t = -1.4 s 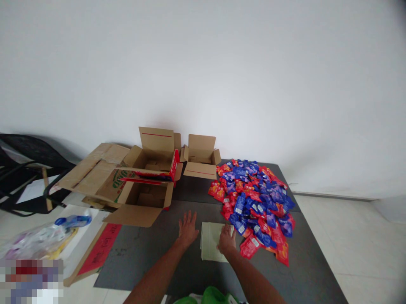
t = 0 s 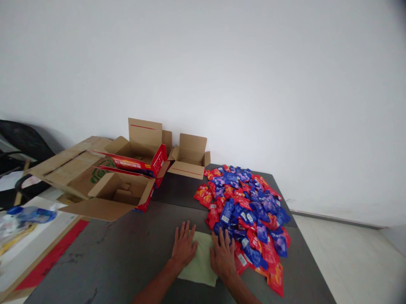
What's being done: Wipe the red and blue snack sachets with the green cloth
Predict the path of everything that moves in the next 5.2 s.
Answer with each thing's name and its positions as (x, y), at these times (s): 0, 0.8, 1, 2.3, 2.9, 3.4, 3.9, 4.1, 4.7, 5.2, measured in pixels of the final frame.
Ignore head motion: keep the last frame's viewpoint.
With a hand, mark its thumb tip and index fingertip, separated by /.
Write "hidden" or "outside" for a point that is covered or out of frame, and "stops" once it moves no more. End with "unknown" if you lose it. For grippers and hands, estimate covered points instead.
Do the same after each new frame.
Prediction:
pale green cloth: (201, 259) (201, 259) (201, 259) (198, 264) (196, 251) (199, 258) (202, 257) (202, 268) (204, 262) (202, 262)
left hand: (195, 242)/(195, 225) (196, 243)/(195, 229) (196, 244)/(195, 229) (198, 256)/(201, 247) (195, 249)/(198, 238) (196, 252)/(199, 239) (194, 262)/(198, 246) (190, 269)/(193, 259) (195, 260)/(199, 252) (199, 250)/(203, 252)
right hand: (213, 248)/(214, 232) (210, 249)/(212, 234) (210, 249)/(211, 235) (212, 255)/(208, 247) (205, 247)/(214, 231) (208, 269)/(205, 258) (209, 272)/(209, 256) (210, 278)/(210, 268) (218, 274)/(208, 270) (203, 265)/(204, 246)

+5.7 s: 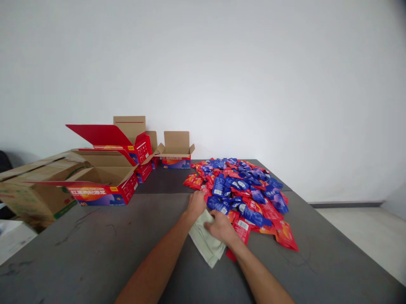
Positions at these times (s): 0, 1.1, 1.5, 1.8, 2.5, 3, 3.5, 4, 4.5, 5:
pale green cloth: (206, 239) (200, 222) (192, 218) (189, 219) (194, 220) (201, 224) (197, 213) (205, 222) (208, 223) (211, 223)
red snack sachet: (206, 193) (187, 214) (188, 221) (187, 219) (190, 216) (189, 210) (194, 215) (194, 207) (180, 201) (168, 208)
left hand: (206, 200)/(210, 197) (188, 199)/(190, 202) (189, 203)/(197, 206) (188, 201)/(195, 204) (189, 203)/(194, 204) (190, 209)/(184, 199) (193, 204)/(198, 200) (196, 213)/(196, 201) (181, 213)/(187, 203) (185, 208)/(188, 203)
right hand: (208, 224)/(208, 218) (204, 215)/(200, 208) (192, 224)/(188, 212) (198, 228)/(186, 221) (205, 227)/(190, 220) (203, 218)/(198, 203) (201, 219)/(194, 209) (210, 218)/(200, 210) (213, 217)/(205, 209) (216, 219)/(208, 211)

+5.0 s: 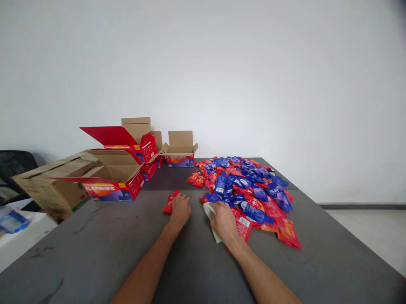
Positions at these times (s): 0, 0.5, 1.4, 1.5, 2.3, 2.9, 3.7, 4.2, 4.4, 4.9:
pale green cloth: (211, 219) (213, 217) (202, 220) (202, 219) (206, 211) (200, 213) (201, 214) (206, 206) (203, 210) (209, 212)
red snack sachet: (204, 199) (203, 200) (192, 208) (192, 208) (197, 215) (195, 206) (193, 204) (197, 212) (194, 209) (194, 205)
left hand: (188, 204)/(191, 199) (200, 204)/(203, 203) (190, 194)/(193, 199) (192, 196)/(197, 198) (199, 222)/(205, 198) (198, 220)/(202, 196) (197, 221)/(201, 195) (196, 227)/(206, 198) (195, 213)/(202, 195) (193, 213)/(196, 194)
right hand: (216, 215)/(209, 207) (217, 212)/(210, 206) (203, 212)/(197, 203) (204, 211)/(198, 202) (209, 210)/(202, 199) (208, 221)/(193, 210) (208, 222)/(192, 212) (212, 212)/(201, 200) (210, 217)/(196, 205) (214, 214)/(203, 202)

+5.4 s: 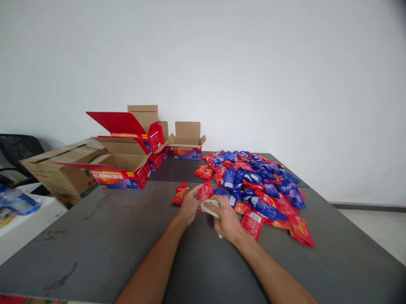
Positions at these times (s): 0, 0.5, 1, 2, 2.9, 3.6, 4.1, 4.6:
pale green cloth: (209, 208) (221, 202) (211, 215) (223, 220) (223, 215) (219, 220) (224, 219) (224, 219)
red snack sachet: (205, 194) (213, 208) (207, 196) (190, 196) stops
blue snack sachet: (224, 196) (224, 196) (224, 196) (215, 201) (214, 205) (216, 202) (212, 210) (212, 210)
left hand: (207, 201)/(206, 185) (210, 215)/(217, 191) (204, 205)/(208, 188) (208, 204)/(214, 197) (204, 210)/(212, 203) (208, 210)/(213, 203) (204, 213)/(212, 207) (204, 213)/(210, 209)
right hand: (218, 214)/(203, 204) (226, 206)/(216, 194) (218, 220)/(203, 208) (221, 212)/(214, 207) (226, 211)/(220, 202) (214, 215)/(210, 207) (222, 209)/(217, 203) (224, 209)/(219, 203)

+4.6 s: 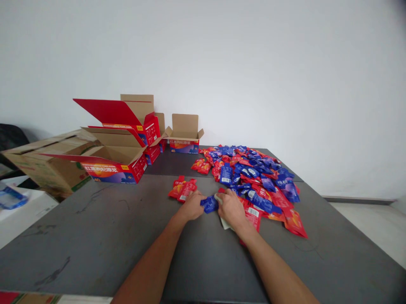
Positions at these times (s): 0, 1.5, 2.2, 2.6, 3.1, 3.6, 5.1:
blue snack sachet: (210, 203) (211, 197) (200, 188) (193, 185) (189, 188) stops
red snack sachet: (239, 201) (239, 201) (239, 201) (239, 201) (214, 198) (213, 198) (212, 183)
left hand: (202, 207)/(207, 203) (201, 201)/(211, 192) (194, 194)/(197, 183) (190, 195)/(194, 187) (204, 197)/(207, 192) (203, 200)/(205, 198) (210, 190)/(210, 187)
right hand: (221, 202)/(216, 196) (222, 194)/(219, 186) (218, 199)/(217, 194) (225, 201)/(226, 199) (212, 208)/(210, 202) (212, 208)/(210, 202) (218, 190)/(219, 182)

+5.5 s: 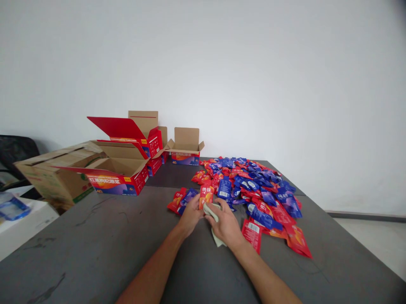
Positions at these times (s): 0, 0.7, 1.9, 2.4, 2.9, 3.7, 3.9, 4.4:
pale green cloth: (214, 223) (213, 219) (220, 219) (214, 224) (222, 216) (218, 228) stops
red snack sachet: (206, 198) (211, 205) (206, 206) (207, 206) (211, 210) (206, 201) (205, 200) (191, 199)
left hand: (211, 209)/(210, 194) (212, 218)/(216, 197) (203, 210)/(203, 197) (206, 199)/(208, 200) (209, 202)/(215, 203) (209, 204)/(207, 192) (206, 207)/(207, 194) (193, 206)/(195, 200)
right hand: (210, 216)/(206, 205) (214, 215)/(206, 205) (220, 205)/(216, 198) (211, 212)/(205, 204) (222, 206)/(218, 197) (216, 215)/(209, 209) (218, 213)/(212, 207) (218, 213)/(214, 205)

